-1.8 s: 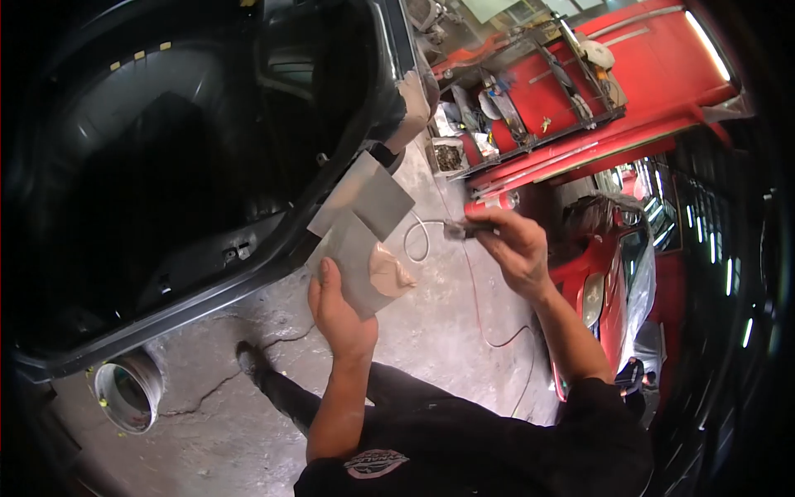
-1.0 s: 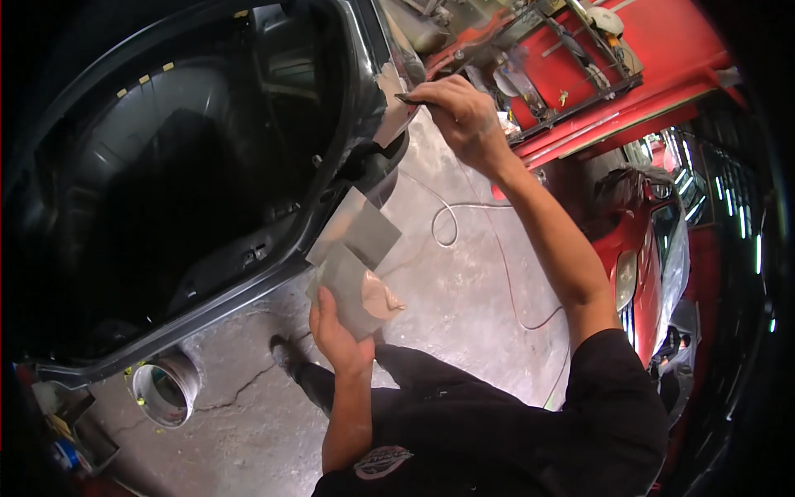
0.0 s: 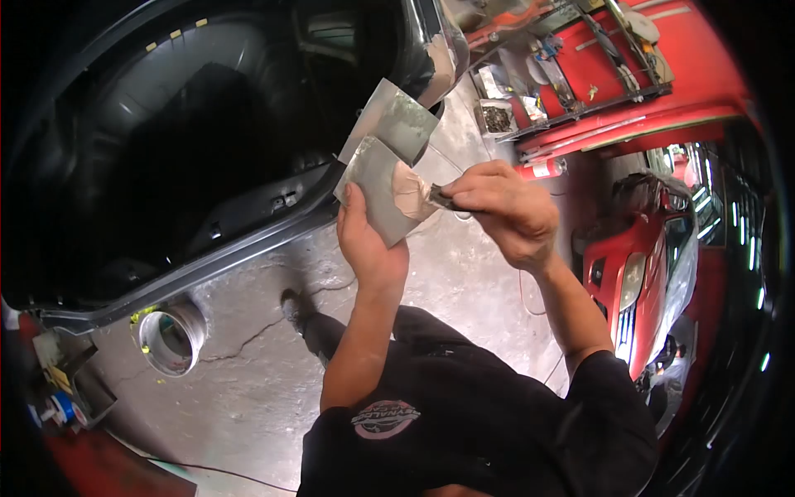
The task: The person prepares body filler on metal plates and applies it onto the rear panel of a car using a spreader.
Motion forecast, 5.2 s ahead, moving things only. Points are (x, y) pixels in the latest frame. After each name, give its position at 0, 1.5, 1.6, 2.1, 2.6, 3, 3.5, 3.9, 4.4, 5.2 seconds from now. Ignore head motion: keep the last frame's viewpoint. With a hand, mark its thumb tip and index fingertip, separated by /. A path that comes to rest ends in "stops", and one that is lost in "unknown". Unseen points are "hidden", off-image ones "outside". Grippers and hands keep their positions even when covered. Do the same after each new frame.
small dark spreader: (441, 198) (491, 277) (506, 277) (483, 306) (519, 274) (525, 282) (505, 287) (603, 258) (532, 284) (500, 296)
metal plate with pink filler blob: (386, 191) (365, 228) (377, 235) (401, 267) (421, 259) (425, 245) (452, 246) (421, 262) (418, 311) (392, 323)
plain metal spreader plate: (393, 124) (427, 133) (443, 156) (478, 194) (481, 200) (486, 174) (513, 171) (508, 197) (489, 307) (450, 334)
left hand: (346, 185)/(363, 167) (315, 195)/(358, 173) (335, 195)/(373, 183) (376, 219)/(409, 210) (397, 223)/(431, 214) (394, 207)/(428, 195) (430, 206)/(456, 195) (416, 218)/(433, 213) (429, 287)/(432, 267) (405, 296)/(409, 286)
right hand: (474, 207)/(457, 197) (509, 294)/(510, 268) (527, 290)/(527, 265) (506, 304)/(500, 286) (522, 299)/(541, 268) (522, 309)/(533, 286) (517, 309)/(527, 288) (607, 281)/(619, 257) (553, 297)/(547, 288) (505, 293)/(498, 282)

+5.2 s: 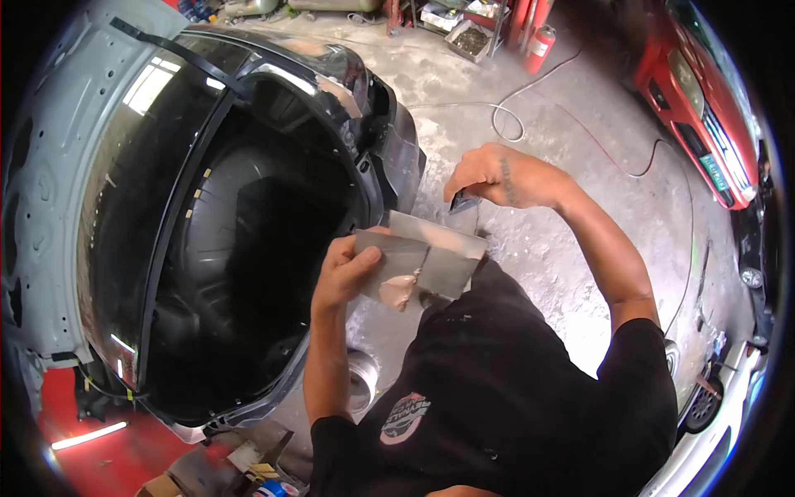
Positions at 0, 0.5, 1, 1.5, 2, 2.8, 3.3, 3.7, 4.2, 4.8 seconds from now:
small dark spreader: (463, 203) (437, 106) (399, 165) (353, 253) (346, 252) hidden hidden hidden hidden (354, 248)
metal plate with pink filler blob: (389, 268) (353, 222) (348, 270) (355, 371) (344, 370) (310, 311) (294, 297) (356, 278) (382, 216) (426, 187)
plain metal spreader plate: (441, 252) (372, 172) (319, 223) (325, 339) (321, 340) (305, 287) (367, 287) (377, 252) (435, 192) (463, 152)
left hand: (376, 249)/(394, 240) (331, 209)/(342, 202) (318, 281)/(320, 264) (334, 384)/(335, 368) (324, 381)/(327, 366) (286, 324)/(300, 307) (267, 315)/(277, 291) (327, 285)/(335, 266) (355, 228)/(362, 206) (402, 187)/(401, 177)
right hand: (468, 197)/(450, 195) (450, 111)/(440, 96) (410, 162)/(401, 160) (351, 243)/(345, 248) (338, 240)/(331, 245) (334, 296)/(308, 304) (407, 280)/(375, 286) (415, 261)/(381, 265) (458, 209)/(434, 213) (486, 165)/(463, 159)

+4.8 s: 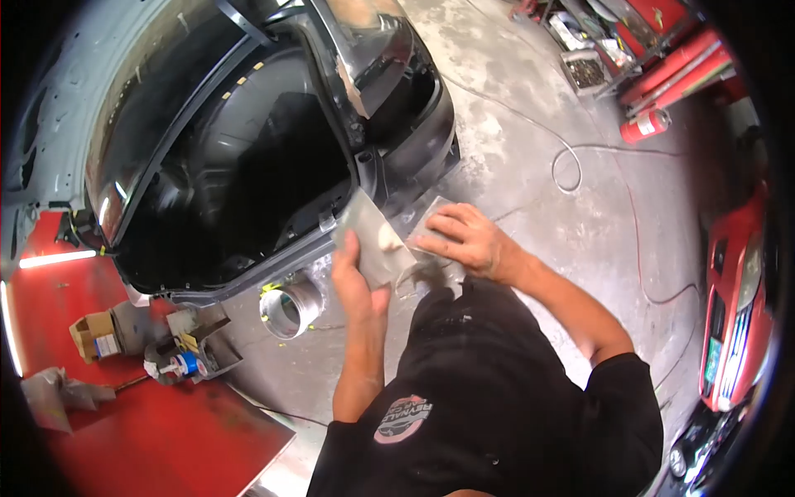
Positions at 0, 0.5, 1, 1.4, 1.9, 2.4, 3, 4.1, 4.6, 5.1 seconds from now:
metal plate with pink filler blob: (371, 241) (330, 245) (326, 259) (353, 230) (339, 208) (376, 253) (405, 267) stops
plain metal spreader plate: (434, 226) (391, 264) (411, 263) (427, 231) (480, 186) (430, 129) (388, 94) (384, 89) (386, 90) (390, 98)
left hand: (345, 232)/(356, 216) (286, 247)/(313, 227) (296, 248)/(315, 233) (326, 221)/(338, 207) (313, 205)/(319, 196) (360, 247)/(363, 245) (392, 258)/(396, 260) (388, 255)/(391, 257) stops
right hand: (451, 252)/(424, 237) (404, 290)/(378, 275) (426, 289)/(400, 273) (437, 267)/(412, 252) (488, 191)/(468, 173) (445, 174)/(431, 137) (381, 131)/(378, 108) (380, 124)/(375, 104) (383, 126)/(375, 105) (386, 132)/(379, 113)

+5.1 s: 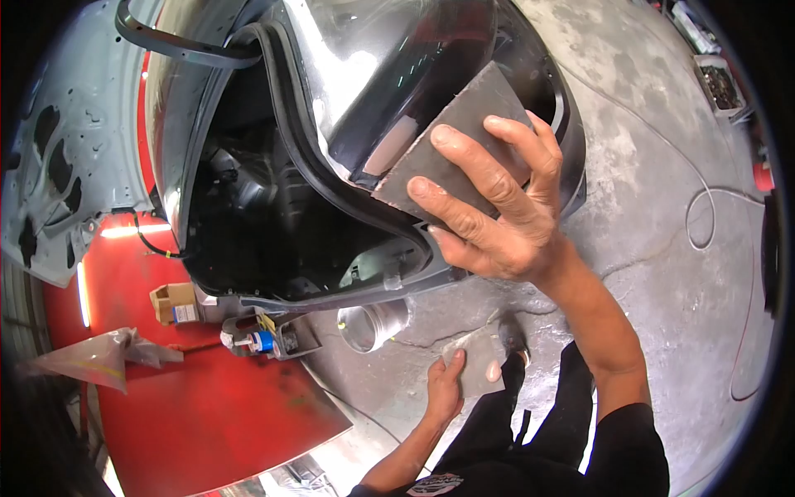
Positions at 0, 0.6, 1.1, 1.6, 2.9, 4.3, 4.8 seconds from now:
plain metal spreader plate: (455, 147) (455, 156) (430, 146) (424, 147) (432, 126) (461, 124) (459, 160)
right hand: (445, 222)/(422, 189) (444, 223)/(419, 195) (425, 215)/(398, 190) (418, 221)/(393, 190) (430, 210)/(406, 174) (463, 200)/(437, 156) (430, 228)/(411, 206)

